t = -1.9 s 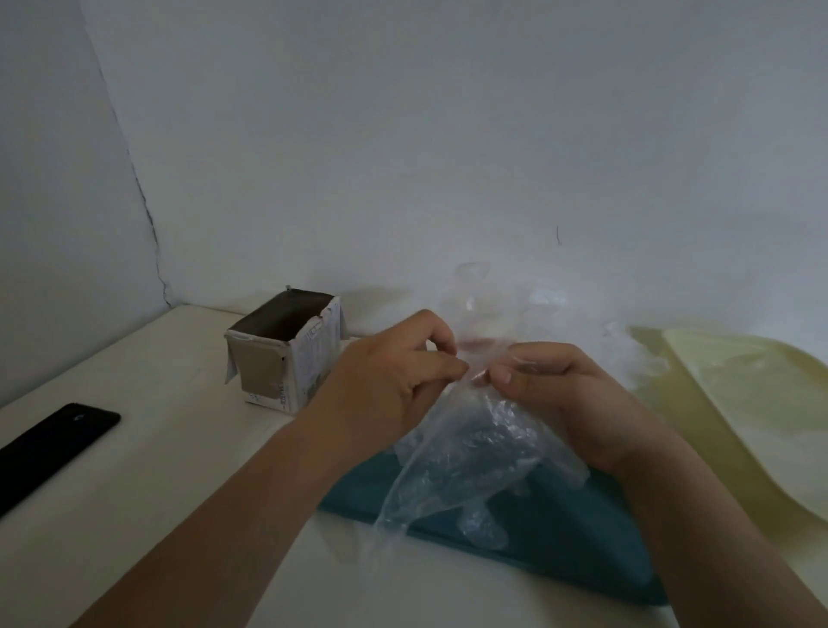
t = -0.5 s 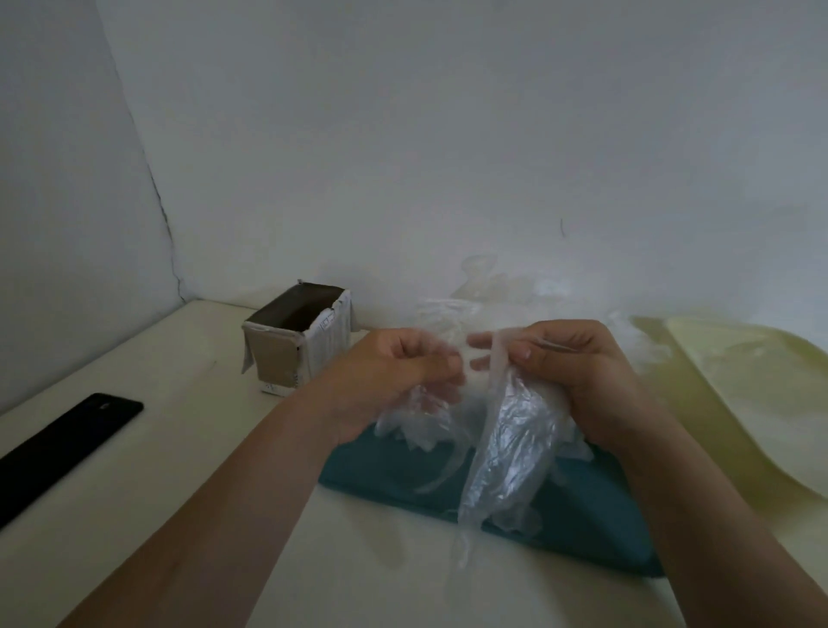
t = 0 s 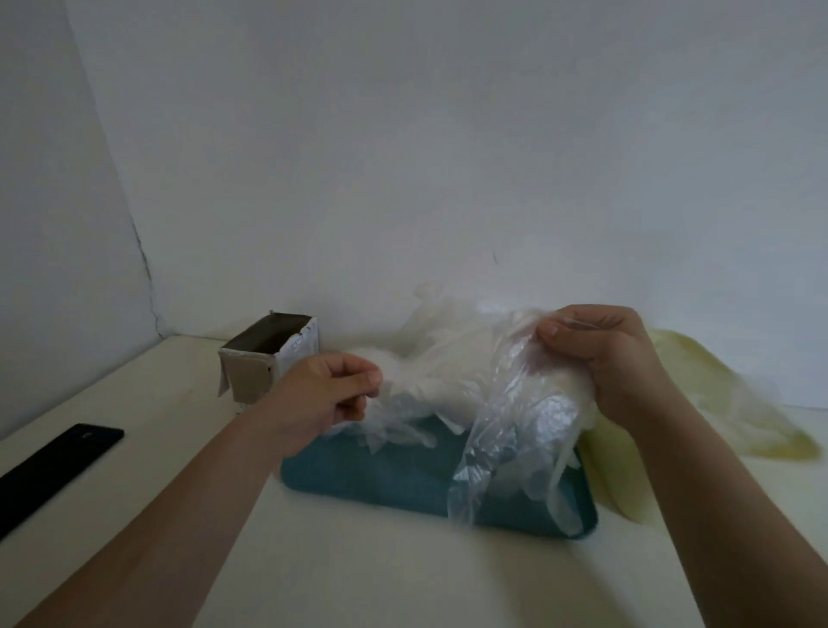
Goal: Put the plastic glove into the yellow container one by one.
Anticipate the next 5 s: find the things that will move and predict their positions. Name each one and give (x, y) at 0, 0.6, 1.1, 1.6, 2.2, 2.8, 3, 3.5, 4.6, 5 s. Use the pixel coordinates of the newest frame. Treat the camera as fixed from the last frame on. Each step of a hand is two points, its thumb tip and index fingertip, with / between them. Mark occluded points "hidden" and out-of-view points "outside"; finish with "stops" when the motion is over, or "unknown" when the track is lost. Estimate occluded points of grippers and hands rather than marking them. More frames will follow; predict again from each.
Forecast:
clear plastic glove: (511, 401) (670, 421) (597, 332) (688, 373) (635, 379) hidden hidden hidden hidden hidden
clear plastic glove: hidden hidden hidden hidden hidden hidden hidden (466, 361) (438, 356) (490, 361)
left hand: (375, 382)/(379, 382) (605, 337)/(604, 348) (552, 255)/(559, 267) (647, 344)/(658, 333) (559, 302)/(571, 286) (473, 377)/(482, 375) (466, 389)/(459, 380) (435, 380)/(433, 356) (405, 340)/(409, 343) (457, 391)/(480, 402)
right hand: (538, 330)/(533, 334) (668, 341)/(665, 354) (640, 331)/(650, 342) (746, 285)/(736, 261) (598, 427)/(590, 385) (530, 346)/(508, 328) (494, 347)/(490, 326) (494, 357)/(492, 364) (498, 317)/(499, 328) (491, 309)/(452, 348)

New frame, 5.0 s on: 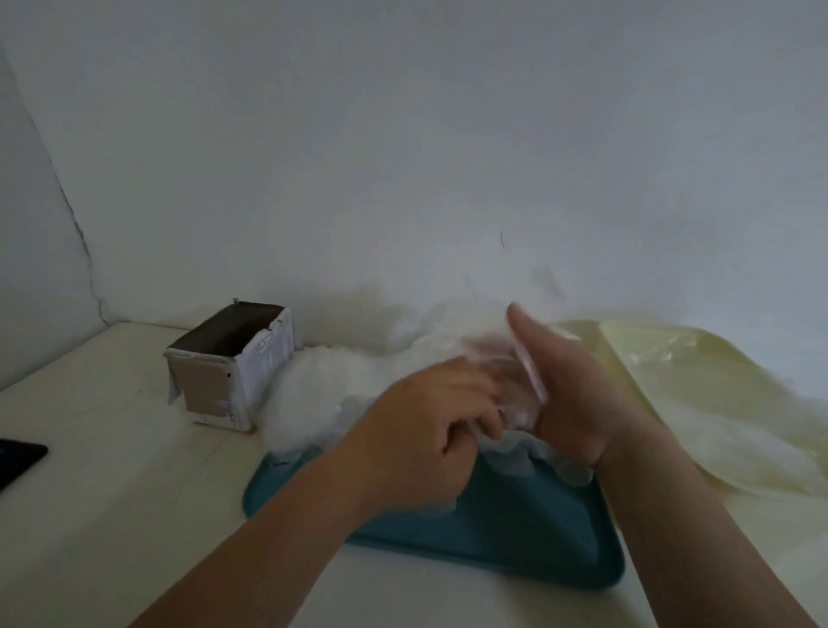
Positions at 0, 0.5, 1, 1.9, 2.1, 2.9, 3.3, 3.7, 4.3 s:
clear plastic glove: (505, 375) (473, 393) (449, 369) (464, 375) (473, 370) (462, 372) (446, 382) (468, 406) (525, 426)
left hand: (463, 414)/(492, 427) (455, 351)/(448, 359) (392, 321)/(398, 326) (445, 344)/(448, 326) (449, 354)/(455, 331) (438, 328)/(443, 333) (425, 340)/(418, 341) (427, 356)/(432, 372) (401, 409)/(401, 405)
right hand: (508, 310)/(456, 356) (480, 379)/(463, 371) (467, 383)/(465, 379) (465, 366)/(465, 329) (486, 340)/(472, 344) (500, 363)/(471, 349) (474, 356)/(466, 345) (487, 335)/(473, 335) (557, 329)/(534, 342)

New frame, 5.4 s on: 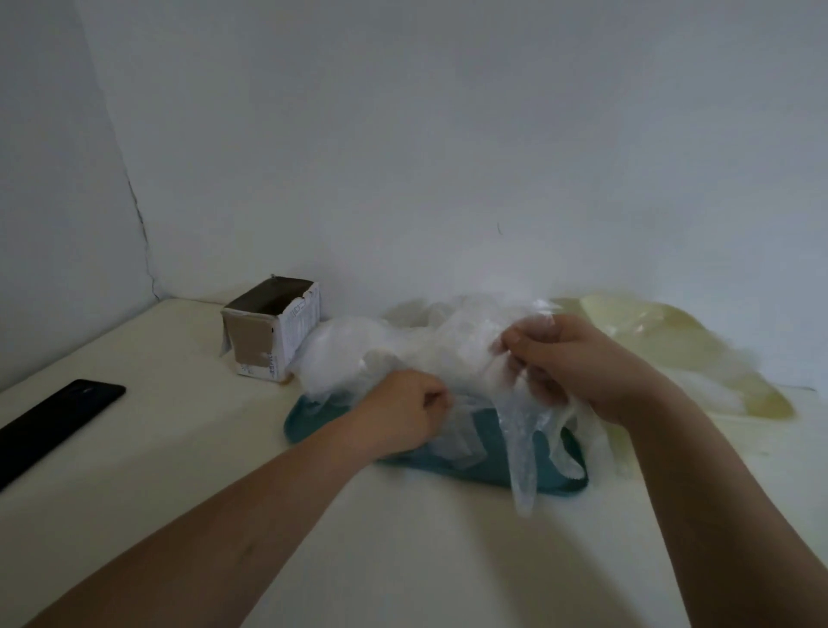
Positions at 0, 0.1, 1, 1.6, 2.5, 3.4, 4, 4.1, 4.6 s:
clear plastic glove: (524, 395) (527, 384) (456, 348) (469, 345) (512, 372) (628, 310) (674, 320) (687, 328) (661, 352)
clear plastic glove: (446, 434) (434, 430) (434, 449) stops
left hand: (443, 399)/(435, 419) (428, 354)/(423, 380) (423, 301)/(439, 303) (439, 336)/(451, 336) (478, 311)/(486, 315) (535, 235)/(557, 256) (630, 267)/(645, 252) (637, 294)/(653, 282) (608, 287)/(612, 275)
right hand: (512, 335)/(498, 353) (517, 329)/(501, 347) (477, 331)/(460, 328) (491, 292)/(468, 293) (537, 309)/(527, 317) (706, 251)/(692, 271) (727, 290)/(722, 263) (770, 278)/(753, 255) (613, 361)/(611, 329)

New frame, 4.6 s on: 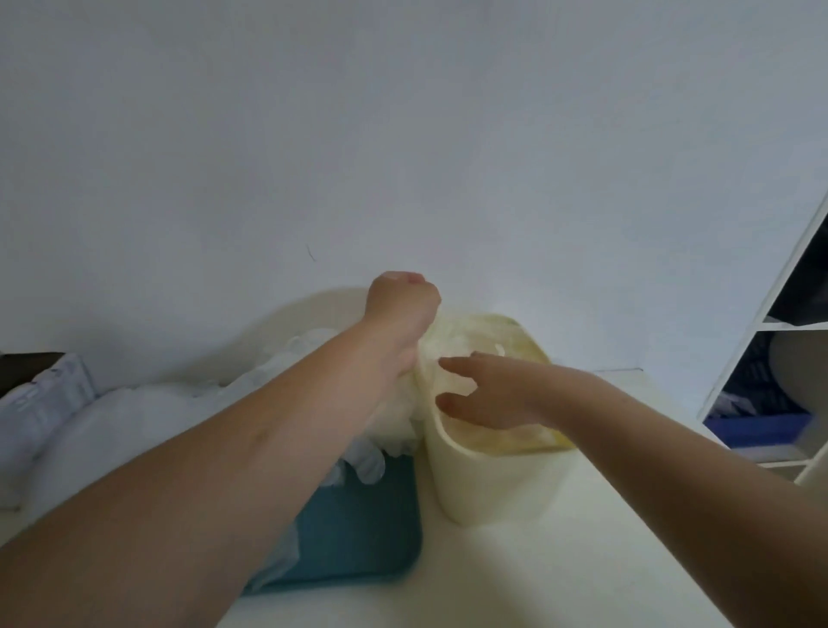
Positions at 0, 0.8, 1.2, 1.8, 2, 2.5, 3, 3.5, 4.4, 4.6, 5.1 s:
clear plastic glove: (278, 550) (278, 550) (242, 486) (208, 441) (209, 466) (226, 484) (235, 529) (278, 498) (181, 435) (188, 420) (203, 429)
left hand: (426, 311)/(431, 296) (267, 506)/(246, 492) (221, 492)/(205, 516) (155, 408)/(200, 432) (136, 394)/(175, 411) (154, 429)/(155, 445) (162, 462)/(166, 424) (226, 421)/(222, 392) (112, 363)/(130, 382) (86, 364)/(153, 369) (83, 349)/(170, 377)
right hand: (435, 397)/(439, 354) (272, 413)/(239, 401) (219, 395)/(215, 403) (204, 400)/(190, 395) (221, 396)/(203, 406) (210, 396)/(215, 417) (197, 482)/(201, 496) (241, 452)/(265, 461) (189, 424)/(182, 426) (193, 398)/(193, 398) (222, 383)/(210, 385)

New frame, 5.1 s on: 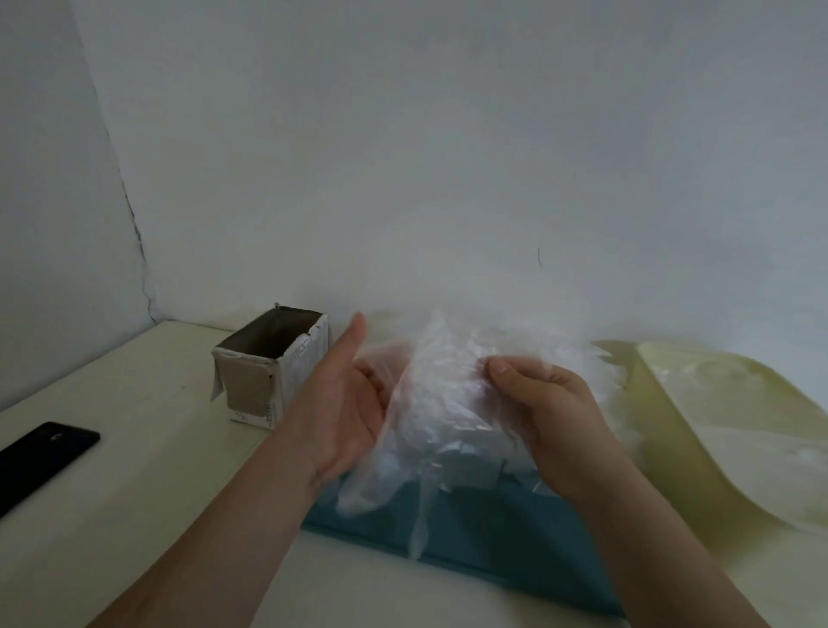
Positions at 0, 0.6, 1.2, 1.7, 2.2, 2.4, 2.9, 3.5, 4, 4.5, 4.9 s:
clear plastic glove: (440, 408) (400, 417) (457, 478) (630, 425) (675, 344) (702, 344) (774, 441) (733, 462) hidden hidden hidden
clear plastic glove: hidden hidden hidden hidden hidden hidden hidden hidden hidden (434, 405) (441, 367)
left hand: (382, 318)/(418, 354) (377, 315)/(381, 320) (494, 383)/(487, 349) (553, 334)/(557, 329) (641, 242)/(675, 236) (726, 221)/(768, 210) (724, 379)/(736, 356) (630, 353)/(636, 337) (424, 411)/(418, 379) (406, 404)/(411, 377) (399, 338)/(416, 329)
right hand: (489, 373)/(478, 372) (507, 391)/(496, 403) (516, 406)/(506, 410) (736, 337)/(719, 350) (737, 353)/(748, 366) (740, 381)/(752, 390) outside/(816, 309) (687, 449)/(672, 429) (480, 404)/(454, 381) (470, 421)/(469, 396) (503, 320)/(470, 339)

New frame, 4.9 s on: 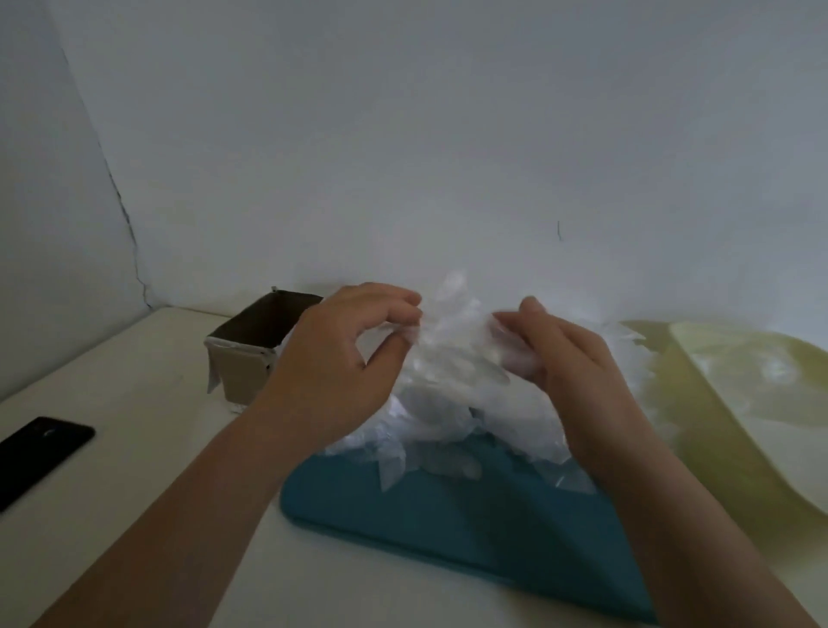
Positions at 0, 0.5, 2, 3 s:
clear plastic glove: (453, 356) (470, 401) (474, 404) (454, 445)
left hand: (405, 324)/(425, 315) (432, 366)/(439, 285) (390, 371)/(388, 379) (410, 371)/(416, 367)
right hand: (522, 303)/(484, 324) (500, 356)/(483, 362) (520, 330)/(513, 341) (452, 392)/(440, 399)

